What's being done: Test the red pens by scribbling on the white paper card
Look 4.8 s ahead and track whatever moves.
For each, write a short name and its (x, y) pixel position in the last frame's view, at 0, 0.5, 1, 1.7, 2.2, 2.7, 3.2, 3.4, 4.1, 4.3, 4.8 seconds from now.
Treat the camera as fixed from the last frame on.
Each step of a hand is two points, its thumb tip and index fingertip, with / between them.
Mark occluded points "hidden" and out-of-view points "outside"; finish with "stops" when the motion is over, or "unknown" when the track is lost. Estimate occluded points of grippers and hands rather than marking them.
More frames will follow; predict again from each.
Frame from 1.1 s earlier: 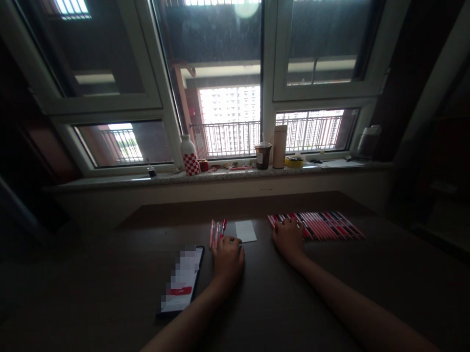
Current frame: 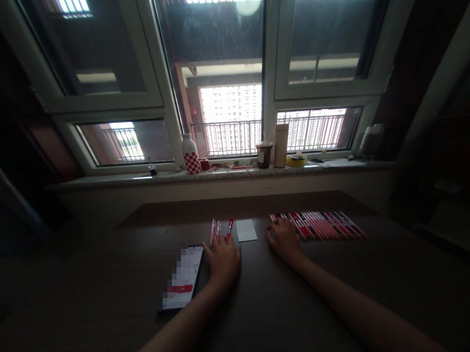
red pen with clear barrel: (229, 232) (229, 232) (236, 229) (244, 240) (249, 240) stops
left hand: (238, 246)/(232, 238) (232, 245)/(233, 239) (233, 236)/(236, 232) (240, 241)/(245, 236) (240, 242)/(241, 242) (237, 241)/(241, 242) (238, 241)/(242, 238) (240, 242)/(241, 236) (240, 242)/(241, 237) (238, 243)/(241, 241) (237, 242)/(240, 241)
right hand: (269, 230)/(269, 230) (269, 232)/(268, 231) (268, 232)/(266, 230) (260, 238)/(254, 233) (262, 237)/(258, 237) stops

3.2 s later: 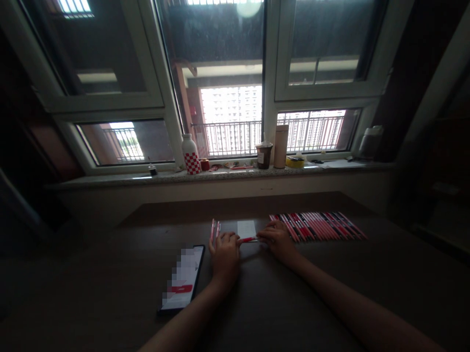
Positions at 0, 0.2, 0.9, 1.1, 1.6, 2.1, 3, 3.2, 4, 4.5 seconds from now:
red pen with clear barrel: (251, 240) (251, 238) (251, 239) (251, 240) (251, 239) (252, 239) (252, 240) (253, 239) (257, 234) (259, 231)
right hand: (260, 238)/(256, 236) (261, 237)/(257, 235) (261, 237)/(257, 236) (260, 239)/(256, 237) (260, 239)/(257, 236) (260, 239)/(257, 236) (263, 239)/(259, 238) (264, 239)/(259, 238) (267, 235)/(262, 233) (270, 233)/(264, 232)

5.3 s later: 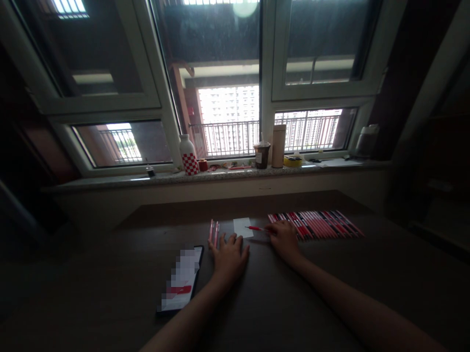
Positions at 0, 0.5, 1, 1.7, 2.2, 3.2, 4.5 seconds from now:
left hand: (247, 246)/(244, 238) (237, 245)/(235, 240) (234, 242)/(233, 236) (237, 241)/(239, 241) (233, 241)/(235, 239) (236, 245)/(236, 243) (240, 243)/(240, 242)

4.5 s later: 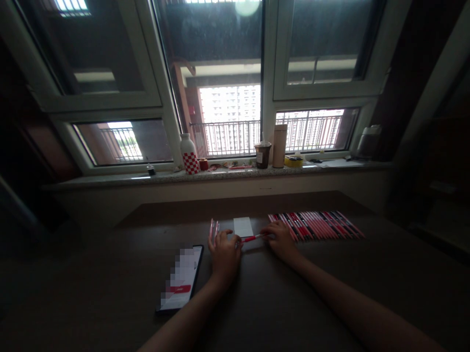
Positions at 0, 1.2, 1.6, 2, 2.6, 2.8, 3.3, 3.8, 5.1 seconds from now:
red pen with clear barrel: (255, 237) (265, 227) (265, 227) (263, 227) (262, 228) (262, 228) (256, 233) (254, 237) (260, 232)
left hand: (240, 243)/(240, 241) (229, 238)/(228, 237) (236, 240)/(235, 236) (238, 246)/(237, 240) (239, 246)/(236, 240) (239, 246)/(236, 240) (242, 242)/(240, 233) (241, 240)/(242, 238) (244, 246)/(240, 239)
right hand: (267, 236)/(260, 234) (275, 229)/(270, 226) (274, 230)/(269, 226) (273, 230)/(268, 227) (271, 230)/(267, 227) (271, 230)/(267, 227) (266, 233)/(261, 231) (262, 237)/(258, 235) (269, 232)/(264, 229)

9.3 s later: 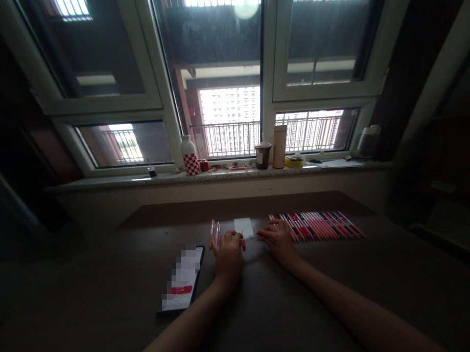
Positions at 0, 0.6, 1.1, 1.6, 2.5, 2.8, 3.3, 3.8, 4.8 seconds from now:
thin red ink refill: (242, 236) (242, 236) (241, 236) (244, 238) (248, 236) (252, 235) hidden hidden hidden
left hand: (240, 241)/(243, 237) (242, 241)/(244, 234) (241, 240)/(242, 238) (240, 240)/(242, 238) (239, 241)/(244, 236) (243, 242)/(246, 240) (251, 244)/(251, 243) (252, 246)/(249, 242) (254, 247)/(253, 243)

